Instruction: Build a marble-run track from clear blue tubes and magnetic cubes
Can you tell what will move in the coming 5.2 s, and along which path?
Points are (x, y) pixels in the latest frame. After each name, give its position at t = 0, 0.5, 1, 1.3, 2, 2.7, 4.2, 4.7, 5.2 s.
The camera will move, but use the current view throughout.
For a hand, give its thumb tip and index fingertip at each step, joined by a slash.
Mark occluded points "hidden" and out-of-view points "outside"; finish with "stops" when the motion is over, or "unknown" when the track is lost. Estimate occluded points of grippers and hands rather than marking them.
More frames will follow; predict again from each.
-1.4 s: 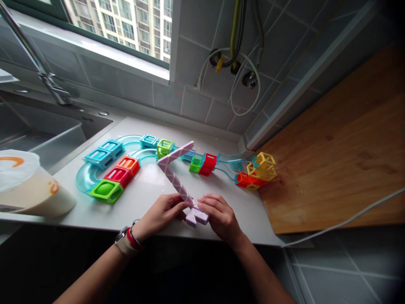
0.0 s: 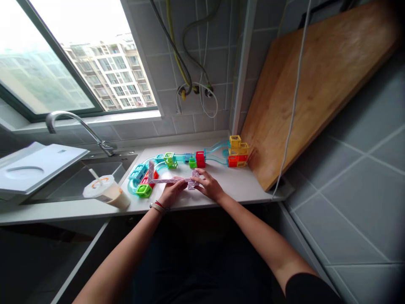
purple snake twist puzzle: (173, 180) (174, 180) (175, 178) (177, 178) (175, 181) (152, 292) (183, 255) (168, 282) (156, 288)
left hand: (185, 181)/(183, 181) (188, 178)/(188, 180) (188, 176)/(189, 180) (188, 177)/(189, 181) (188, 184)/(190, 179) (197, 287)/(197, 253) (194, 247)/(203, 230) (213, 257)/(213, 241) (212, 258)/(208, 257)
right hand: (195, 186)/(191, 178) (199, 184)/(194, 175) (199, 183)/(197, 176) (199, 181)/(197, 175) (199, 183)/(195, 176) (212, 284)/(202, 242) (244, 280)/(226, 279) (243, 265)/(225, 267) (223, 295)/(222, 263)

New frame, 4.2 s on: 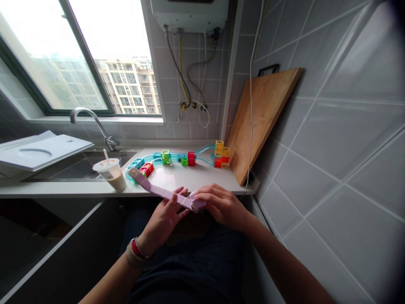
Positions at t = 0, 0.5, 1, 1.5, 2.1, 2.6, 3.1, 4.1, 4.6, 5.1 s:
purple snake twist puzzle: (168, 195) (156, 210) (148, 215) (164, 197) (170, 192) (173, 187) (177, 191) (149, 199) (149, 204) (164, 190)
left hand: (176, 196)/(184, 192) (188, 206)/(190, 201) (188, 210)/(186, 213) (191, 207)/(192, 207) (191, 207)/(190, 202) (190, 203)/(189, 200) (182, 196)/(184, 195) (191, 201)/(185, 191) (199, 206)/(193, 199) (192, 196)/(193, 196)
right hand: (203, 206)/(192, 202) (205, 205)/(193, 199) (190, 216)/(194, 210) (195, 202)/(197, 198) (197, 205)/(197, 201) (198, 201)/(195, 197) (195, 208)/(194, 200) (199, 201)/(199, 193) (199, 201)/(198, 199) (203, 205)/(199, 199)

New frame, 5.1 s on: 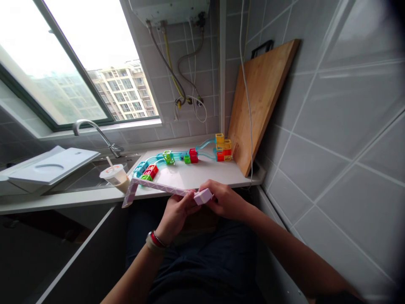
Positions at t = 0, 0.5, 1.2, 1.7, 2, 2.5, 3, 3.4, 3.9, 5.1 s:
purple snake twist puzzle: (166, 189) (167, 189) (155, 191) (201, 190) (202, 200) (207, 196) (207, 187) (201, 187) (135, 229) (191, 224)
left hand: (194, 192)/(196, 192) (184, 191)/(186, 187) (182, 192)/(178, 182) (196, 212)/(193, 197) (202, 194)/(203, 189) (208, 187)/(207, 203) (208, 192)/(209, 186) (202, 192)/(206, 177) (202, 193)/(205, 191) (200, 197)/(197, 226)
right hand: (206, 200)/(201, 195) (206, 204)/(197, 198) (207, 189)/(199, 196) (211, 195)/(209, 185) (210, 197)/(209, 188) (222, 195)/(208, 195) (216, 193)/(206, 176) (210, 180)/(208, 191) (208, 191)/(210, 192) (209, 201)/(215, 205)

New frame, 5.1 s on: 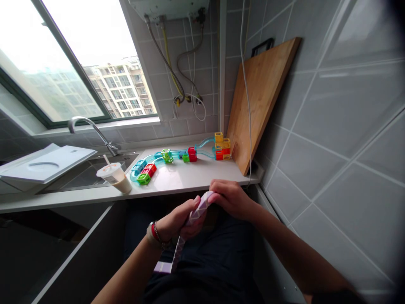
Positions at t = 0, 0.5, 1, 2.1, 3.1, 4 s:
purple snake twist puzzle: (190, 223) (180, 215) (175, 191) (143, 188) (167, 206) (154, 149)
left hand: (199, 196)/(196, 225) (186, 176)/(192, 192) (134, 160)/(146, 169) (204, 195)/(200, 189) (193, 201)/(192, 188) (175, 160)/(178, 164)
right hand: (208, 199)/(214, 204) (209, 188)/(205, 170) (204, 207)/(207, 209) (208, 190)/(209, 190) (213, 178)/(216, 175) (149, 135)/(150, 138)

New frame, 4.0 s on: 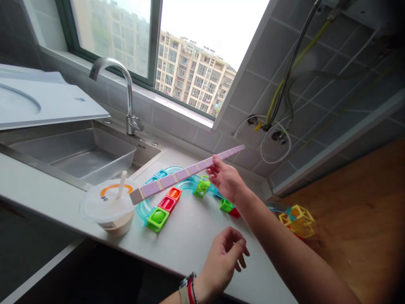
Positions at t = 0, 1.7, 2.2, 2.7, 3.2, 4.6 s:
purple snake twist puzzle: (195, 169) (208, 160) (214, 162) stops
clear blue wavy track piece: (273, 208) (273, 208) (273, 208) (273, 208) (279, 205) (241, 244)
left hand: (247, 241)/(243, 244) (221, 244)/(223, 251) (226, 243)/(225, 252) (247, 247)/(245, 247) (290, 214)/(296, 203) (293, 228)/(288, 205)
right hand: (212, 156)/(212, 162) (217, 166)/(219, 165) (230, 204)/(230, 212) (263, 237)/(255, 242) (307, 228)/(334, 225) (304, 229)/(311, 223)

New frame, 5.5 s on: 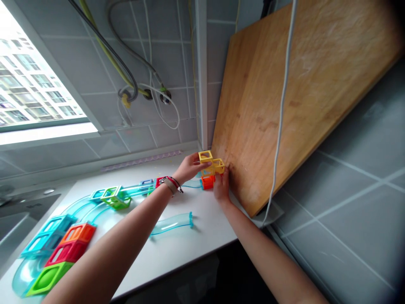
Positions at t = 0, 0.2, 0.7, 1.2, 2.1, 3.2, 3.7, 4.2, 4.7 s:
yellow magnetic cube: (206, 158) (202, 153) (189, 155) (167, 213) (152, 196) (170, 207) (164, 210) stops
yellow magnetic cube: (208, 170) (208, 170) (208, 170) (208, 170) (208, 170) (204, 163) (185, 189) (174, 197) (171, 202)
left hand: (212, 163)/(210, 158) (209, 155)/(206, 155) (194, 154)/(191, 153) (167, 222)/(168, 207) (151, 203)/(151, 196) (166, 208)/(171, 202) (168, 210)/(171, 203) (171, 215)/(168, 202) (171, 214)/(167, 193)
right hand: (218, 172)/(220, 165) (217, 172)/(220, 165) (217, 173)/(220, 166) (210, 184)/(219, 167) (171, 189)/(172, 180) (202, 165)/(204, 155) (182, 194)/(188, 182) (172, 206)/(180, 190) (169, 213)/(176, 196)

